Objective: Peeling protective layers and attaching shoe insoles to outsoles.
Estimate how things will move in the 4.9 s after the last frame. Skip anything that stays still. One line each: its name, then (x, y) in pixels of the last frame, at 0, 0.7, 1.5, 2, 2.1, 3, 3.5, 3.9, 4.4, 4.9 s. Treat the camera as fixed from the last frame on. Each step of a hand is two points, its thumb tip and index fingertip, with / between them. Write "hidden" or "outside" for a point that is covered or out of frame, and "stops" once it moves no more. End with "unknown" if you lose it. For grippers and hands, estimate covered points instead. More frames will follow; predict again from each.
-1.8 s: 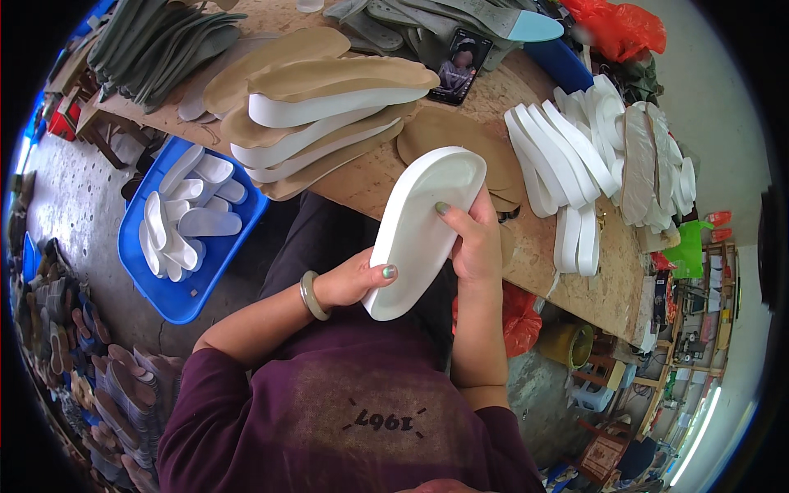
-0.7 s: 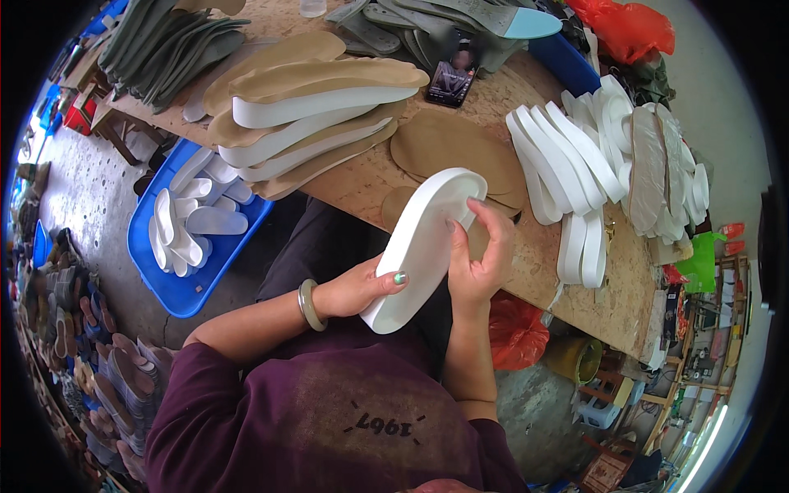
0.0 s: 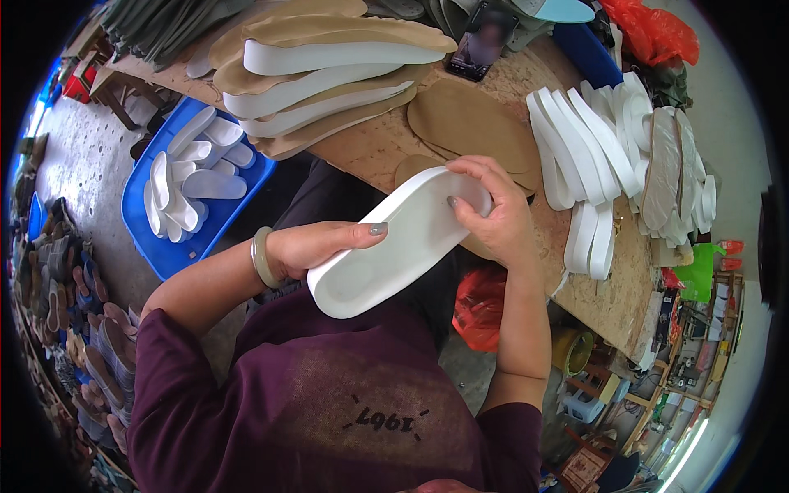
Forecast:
white shoe sole: (401, 243) (397, 254) (404, 258) (412, 248) (419, 246) (408, 233) (408, 233) (409, 233) (410, 234) (421, 226)
left hand: (381, 229)/(397, 252) (376, 232)/(395, 263) (420, 261)/(417, 251) (394, 251)/(412, 256) (390, 254)/(412, 237) (405, 212)/(409, 167) (396, 210)/(410, 164) (397, 209)/(415, 165) (388, 205)/(413, 164) (374, 189)/(386, 155)
right hand: (455, 204)/(456, 171) (457, 217)/(454, 184) (450, 218)/(449, 199) (502, 216)/(527, 195) (475, 226)/(501, 186) (439, 228)/(484, 180) (437, 227)/(481, 181) (440, 228)/(482, 183) (440, 229)/(482, 183) (454, 225)/(499, 183)

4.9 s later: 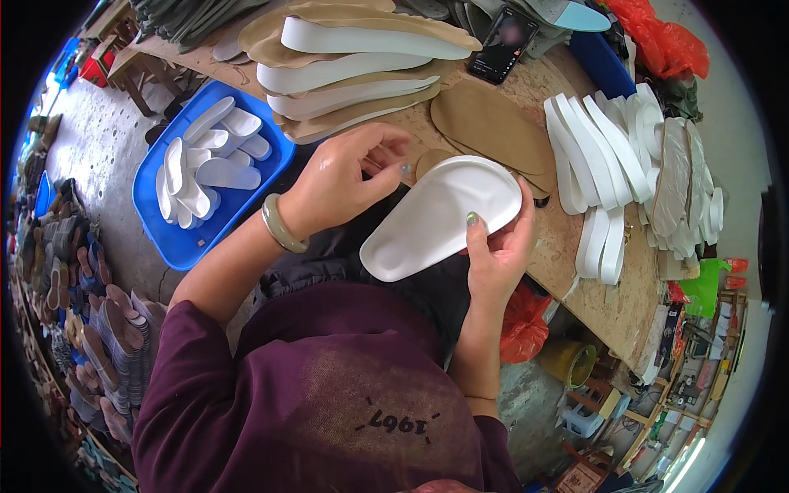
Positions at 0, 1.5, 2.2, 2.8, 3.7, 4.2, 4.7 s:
white shoe sole: (441, 217) (435, 210) (438, 208) (440, 202) (515, 191) (503, 204) (445, 295)
left hand: (398, 176)/(411, 145) (391, 180)/(399, 173) (402, 181)/(402, 171) (408, 177)/(405, 166) (355, 223)/(354, 217) (427, 243)/(435, 223) (388, 255)/(404, 226)
right hand: (473, 217)/(519, 179) (461, 215)/(509, 179) (460, 214)/(508, 177) (467, 208)/(516, 170) (569, 196)/(600, 173) (559, 216)/(591, 198) (511, 317)/(512, 277)

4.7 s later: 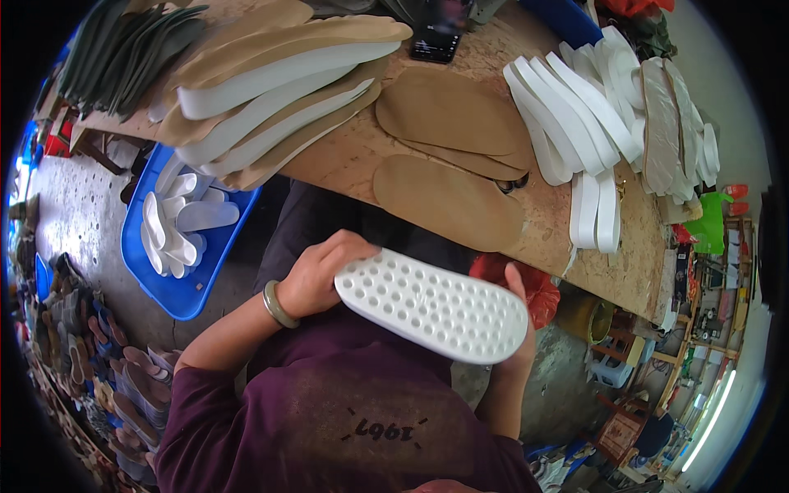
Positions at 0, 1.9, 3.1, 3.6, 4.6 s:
white shoe sole: (433, 306) (452, 224) (445, 214) (446, 212) (465, 215)
tan insole sheet: (449, 202) (449, 202) (449, 202) (449, 202) (482, 233)
left hand: (367, 277)/(374, 248) (351, 233)/(347, 197) (410, 241)/(445, 184) (400, 233)/(437, 190) (445, 222)/(445, 206)
right hand: (506, 314)/(504, 266) (518, 241)/(523, 213) (495, 232)/(506, 207) (527, 237)/(530, 217) (539, 258)/(554, 237)

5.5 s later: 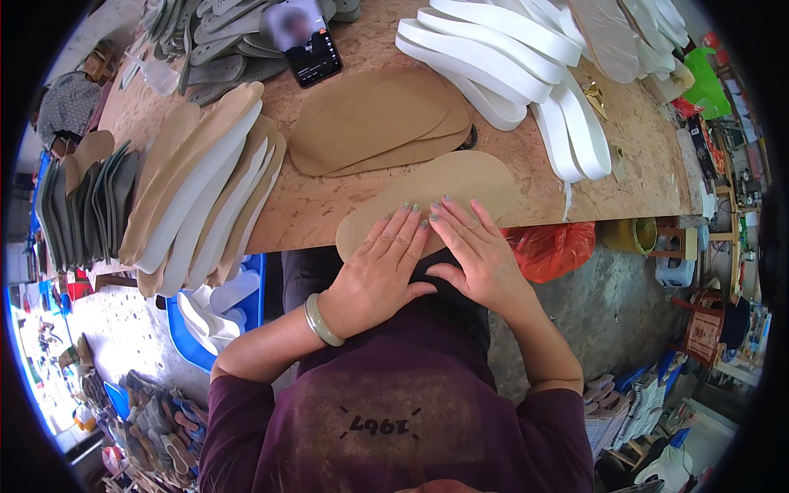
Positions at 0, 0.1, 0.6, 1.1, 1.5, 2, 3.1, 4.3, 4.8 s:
tan insole sheet: (428, 201) (428, 198) (424, 200) (427, 203) (429, 204) (422, 205) (426, 204) (425, 213) (405, 216)
left hand: (426, 289)/(423, 222) (425, 288)/(423, 221) (435, 278)/(437, 217) (430, 275)/(435, 215) (459, 270)/(464, 210) (472, 255)/(480, 200) (464, 268)/(466, 208) (385, 195)/(376, 192) (411, 240)/(404, 204)
right hand: (431, 271)/(435, 215) (428, 268)/(432, 211) (436, 260)/(438, 207) (450, 247)/(462, 190) (515, 187)/(527, 158) (502, 178)/(506, 156) (506, 170)/(519, 149) (471, 174)/(472, 163) (439, 143)/(431, 119)

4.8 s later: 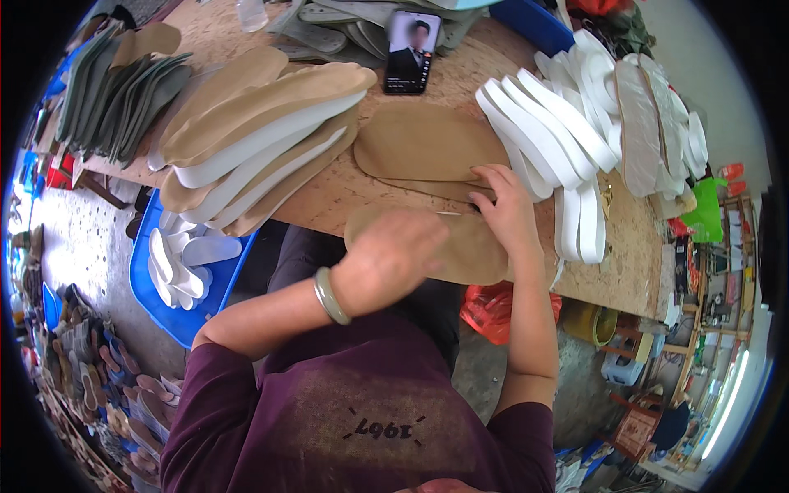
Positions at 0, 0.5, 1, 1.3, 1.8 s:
black scissors: (490, 199) (486, 201) (515, 210) (553, 262) (487, 230)
left hand: (433, 266)/(440, 234) (430, 253)/(433, 208) (420, 272)/(438, 252) (428, 268)/(446, 251) (420, 269)/(438, 249)
right hand: (476, 194)/(478, 172) (490, 191)/(503, 176) (515, 229)/(525, 197) (534, 269)/(551, 231) (463, 254)/(471, 200)

